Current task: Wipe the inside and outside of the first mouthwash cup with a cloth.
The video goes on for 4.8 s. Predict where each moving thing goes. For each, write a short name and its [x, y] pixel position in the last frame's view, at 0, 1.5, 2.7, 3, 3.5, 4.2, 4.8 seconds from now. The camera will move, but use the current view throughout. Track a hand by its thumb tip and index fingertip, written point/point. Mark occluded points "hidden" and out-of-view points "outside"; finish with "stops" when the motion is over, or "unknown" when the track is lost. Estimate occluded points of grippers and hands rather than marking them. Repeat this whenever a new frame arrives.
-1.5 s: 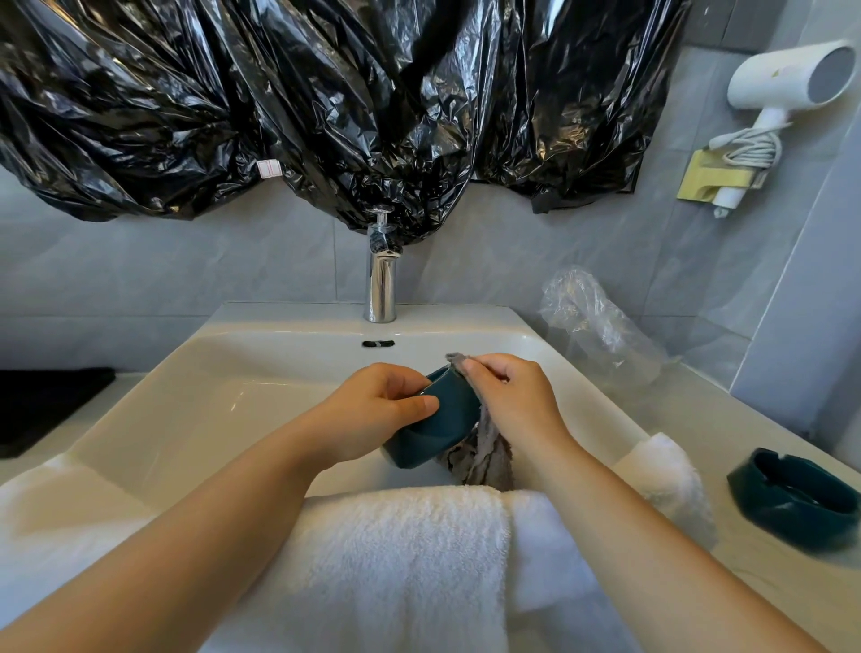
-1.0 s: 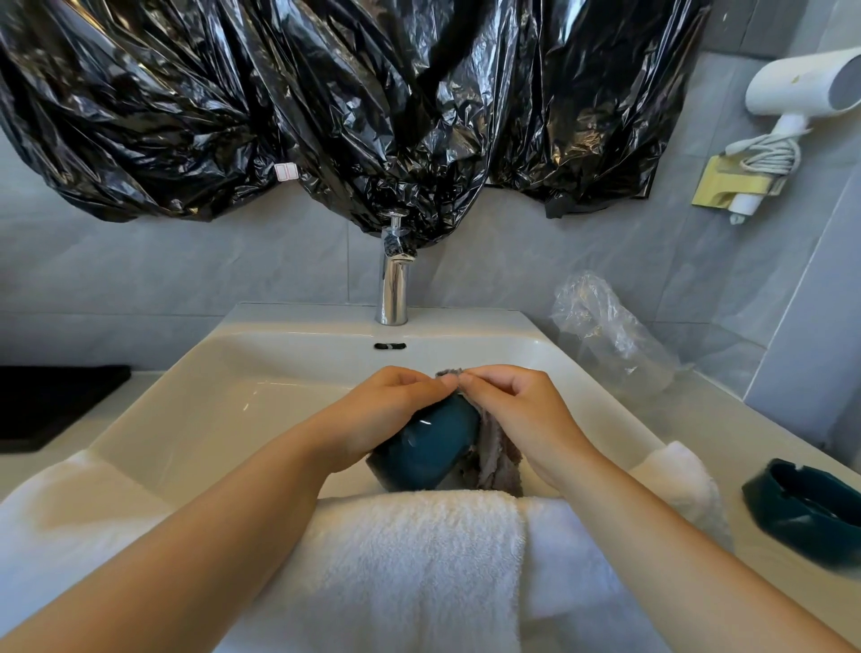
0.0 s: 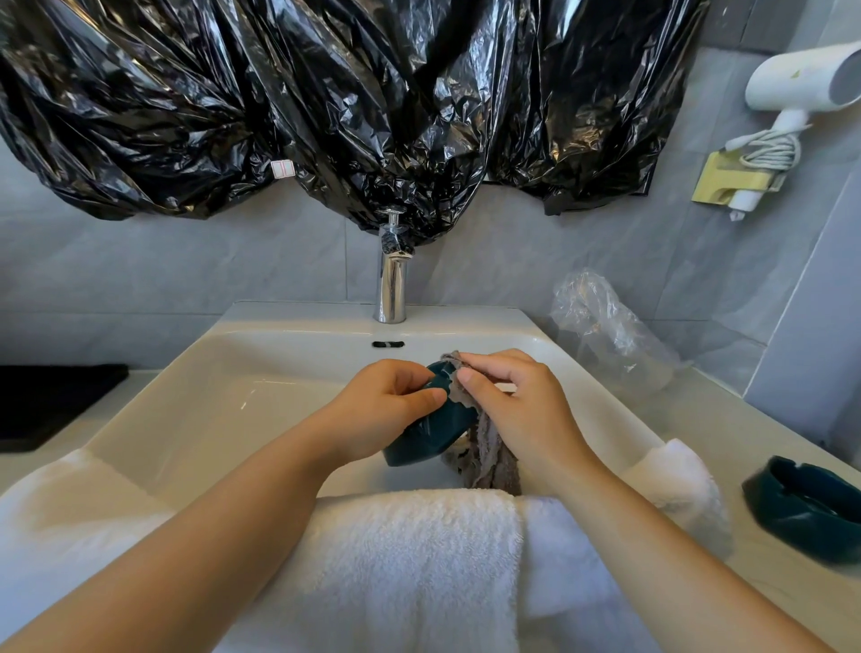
dark teal faceted cup: [430, 417] [440, 433] [437, 426] [427, 428] [437, 425] [448, 415] [428, 418]
left hand: [441, 387]/[448, 404] [442, 415]/[455, 411] [447, 390]/[454, 402] [444, 396]/[447, 412] [441, 407]/[446, 419] [446, 400]/[461, 410] [436, 377]/[442, 409]
right hand: [466, 365]/[455, 352] [478, 379]/[473, 377] [480, 380]/[476, 380] [464, 375]/[461, 375] [468, 366]/[460, 366] [489, 366]/[474, 369] [469, 374]/[459, 373]

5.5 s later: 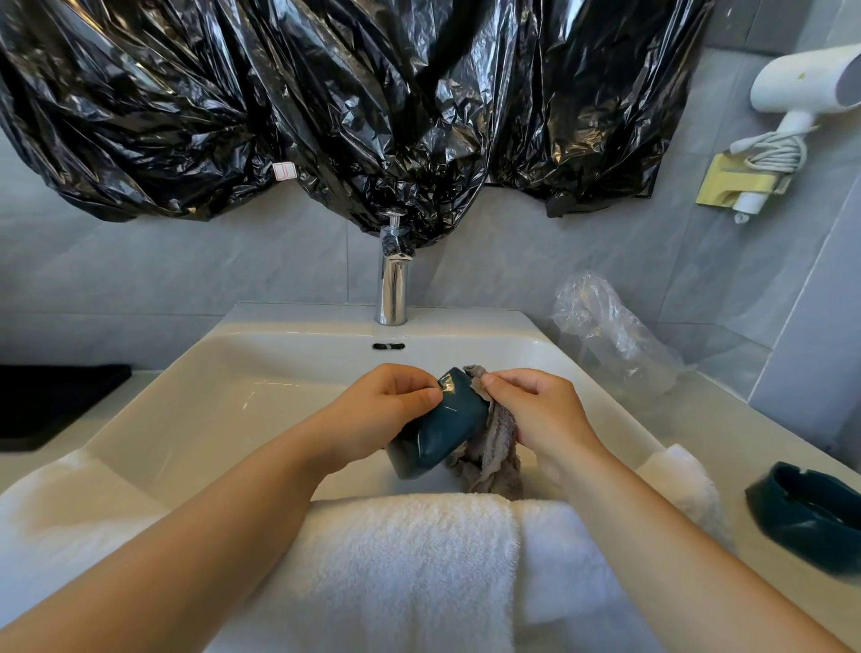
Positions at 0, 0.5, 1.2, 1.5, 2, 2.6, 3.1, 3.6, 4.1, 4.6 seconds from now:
dark teal faceted cup: [437, 424] [435, 422] [427, 436] [435, 415] [445, 409] [433, 419] [435, 424] [447, 421] [418, 426] [431, 410]
left hand: [435, 392]/[445, 414] [439, 395]/[448, 412] [442, 409]/[442, 427] [435, 391]/[438, 407] [441, 396]/[457, 397] [437, 394]/[447, 406] [438, 401]/[449, 413] [443, 406]/[455, 421] [435, 381]/[443, 401] [436, 393]/[447, 406]
right hand: [481, 375]/[474, 378] [480, 373]/[472, 374] [456, 374]/[452, 373] [483, 364]/[480, 364] [487, 369]/[482, 365] [461, 375]/[459, 372] [470, 371]/[464, 367] [487, 367]/[474, 367] [464, 375]/[456, 372] [463, 373]/[458, 368]

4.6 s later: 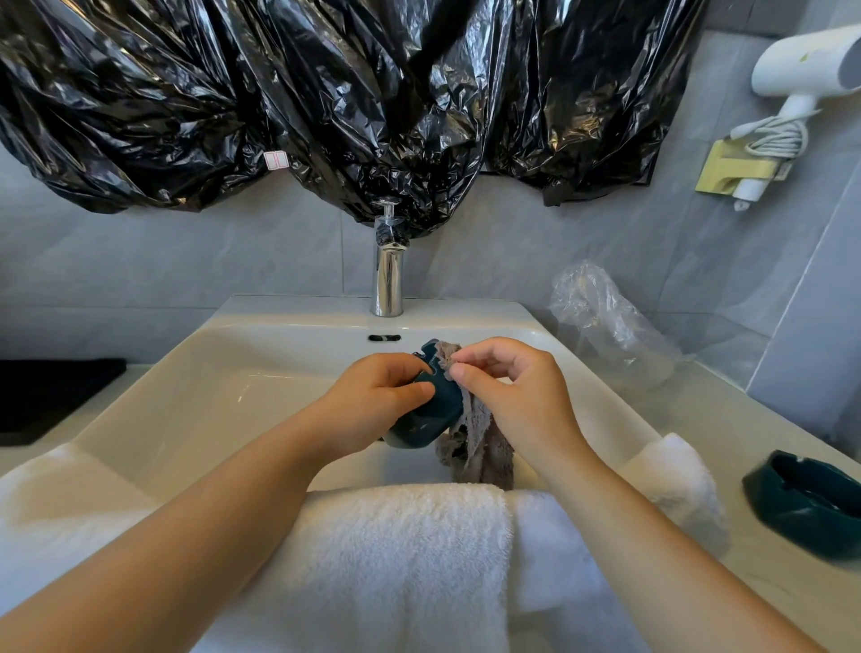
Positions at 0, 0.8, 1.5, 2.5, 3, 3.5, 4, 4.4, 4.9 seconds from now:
dark teal faceted cup: [425, 400] [431, 404] [430, 419] [422, 382] [400, 376] [409, 368] [389, 351] [399, 371] [381, 336]
gray cloth: [478, 431] [487, 432] [487, 434] [491, 429] [471, 407] [465, 414] [460, 408] [454, 414] [443, 426]
left hand: [430, 382]/[441, 396] [440, 377]/[445, 395] [436, 395]/[448, 403] [418, 357]/[432, 367] [389, 336]/[406, 345] [391, 325]/[416, 331] [372, 316]/[391, 315] [400, 337]/[413, 346] [353, 309]/[378, 306]
right hand: [457, 362]/[452, 357] [481, 356]/[472, 352] [463, 361]/[455, 355] [489, 356]/[485, 351] [476, 320]/[471, 310] [465, 339]/[459, 334] [467, 324]/[468, 323] [431, 336]/[431, 332] [421, 354]/[421, 353]

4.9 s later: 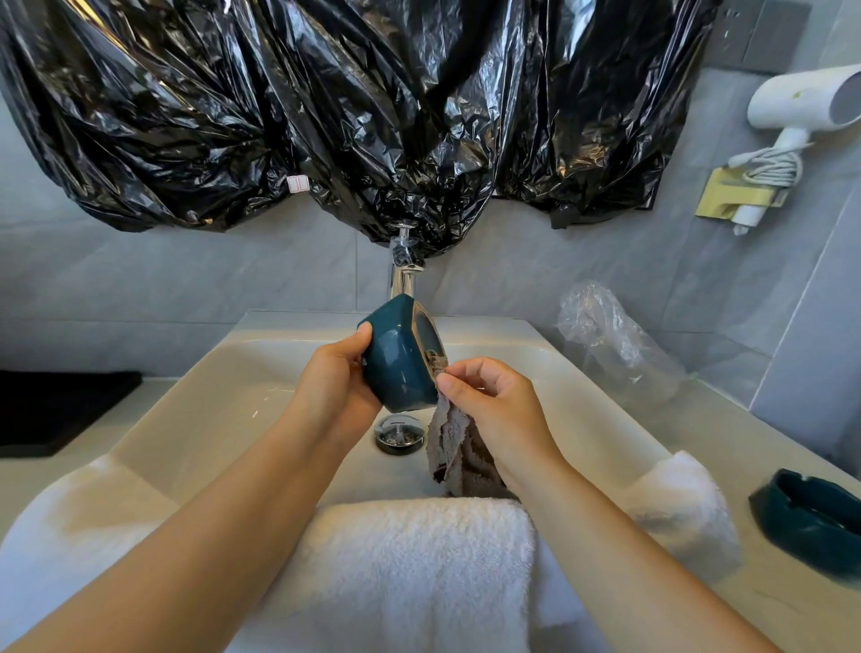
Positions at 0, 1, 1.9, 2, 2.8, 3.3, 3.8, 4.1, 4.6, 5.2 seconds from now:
dark teal faceted cup: [402, 354] [411, 394] [404, 378] [399, 367] [394, 377] [418, 375] [563, 483] outside outside outside
gray cloth: [461, 442] [465, 431] [459, 452] [468, 454] [464, 464] [489, 440] [677, 461] outside outside outside
left hand: [375, 328]/[400, 325] [401, 349]/[425, 354] [376, 334]/[402, 341] [365, 331]/[390, 333] [364, 337]/[382, 338] [387, 326]/[414, 335] [596, 401]/[575, 402] outside outside unknown
right hand: [441, 372]/[440, 371] [442, 365]/[441, 356] [432, 400]/[427, 396] [459, 394]/[456, 389] [444, 473]/[460, 441] [483, 389]/[496, 386] [779, 400]/[779, 401] outside outside outside

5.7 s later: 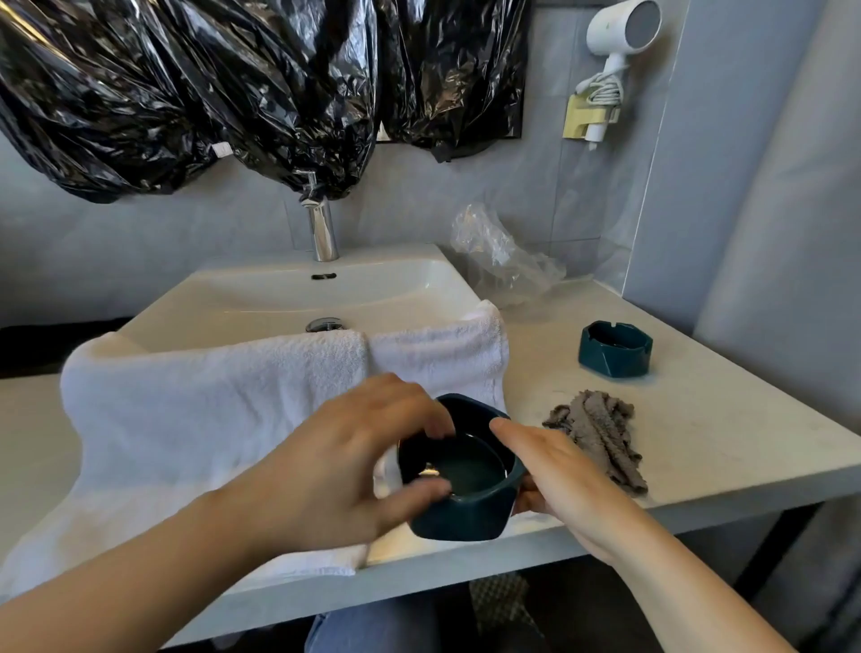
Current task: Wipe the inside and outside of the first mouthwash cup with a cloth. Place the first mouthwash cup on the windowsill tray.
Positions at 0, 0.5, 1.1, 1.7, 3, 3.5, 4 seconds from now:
dark teal faceted cup: [460, 469] [424, 462] outside outside outside outside outside
left hand: [447, 483]/[448, 440] [375, 442]/[387, 455] outside outside outside [17, 354]/[2, 332] [8, 344]/[10, 337]
right hand: [486, 418]/[470, 467] [453, 402]/[440, 442] [193, 421]/[201, 438] [36, 319]/[41, 327] [60, 314]/[65, 310] [61, 317]/[67, 311] [66, 314]/[81, 311]

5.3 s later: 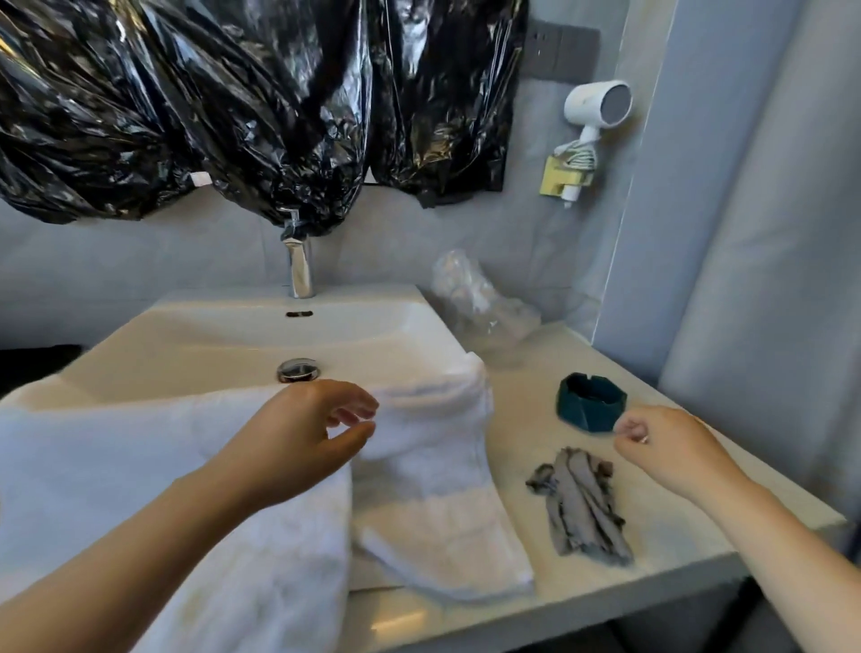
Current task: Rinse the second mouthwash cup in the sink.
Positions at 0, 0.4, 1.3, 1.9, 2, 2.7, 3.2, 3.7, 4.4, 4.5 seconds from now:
dark teal faceted cup: [591, 403] [589, 401] [499, 383] [348, 357] [321, 341] [282, 297] [279, 298] [287, 295] [302, 308] [303, 309]
chrome faucet lever: [293, 218] [293, 218] [293, 218] [293, 218] [293, 218] [293, 218] [292, 212] [289, 199] stops
left hand: [371, 422]/[381, 406] [419, 416]/[428, 402] [453, 355]/[446, 376] [332, 311]/[335, 324] [314, 295]/[314, 303] [273, 260]/[273, 271] [265, 261]/[265, 271] [268, 255]/[269, 268] [285, 275]/[286, 287] [286, 278]/[289, 291]
right hand: [618, 444]/[612, 441] [594, 419]/[596, 392] [525, 417]/[524, 405] [408, 375]/[387, 349] [407, 356]/[392, 338] [334, 261]/[334, 253] [274, 205]/[281, 195] [273, 180]/[298, 192] [321, 273]/[307, 297] [318, 279]/[303, 294]

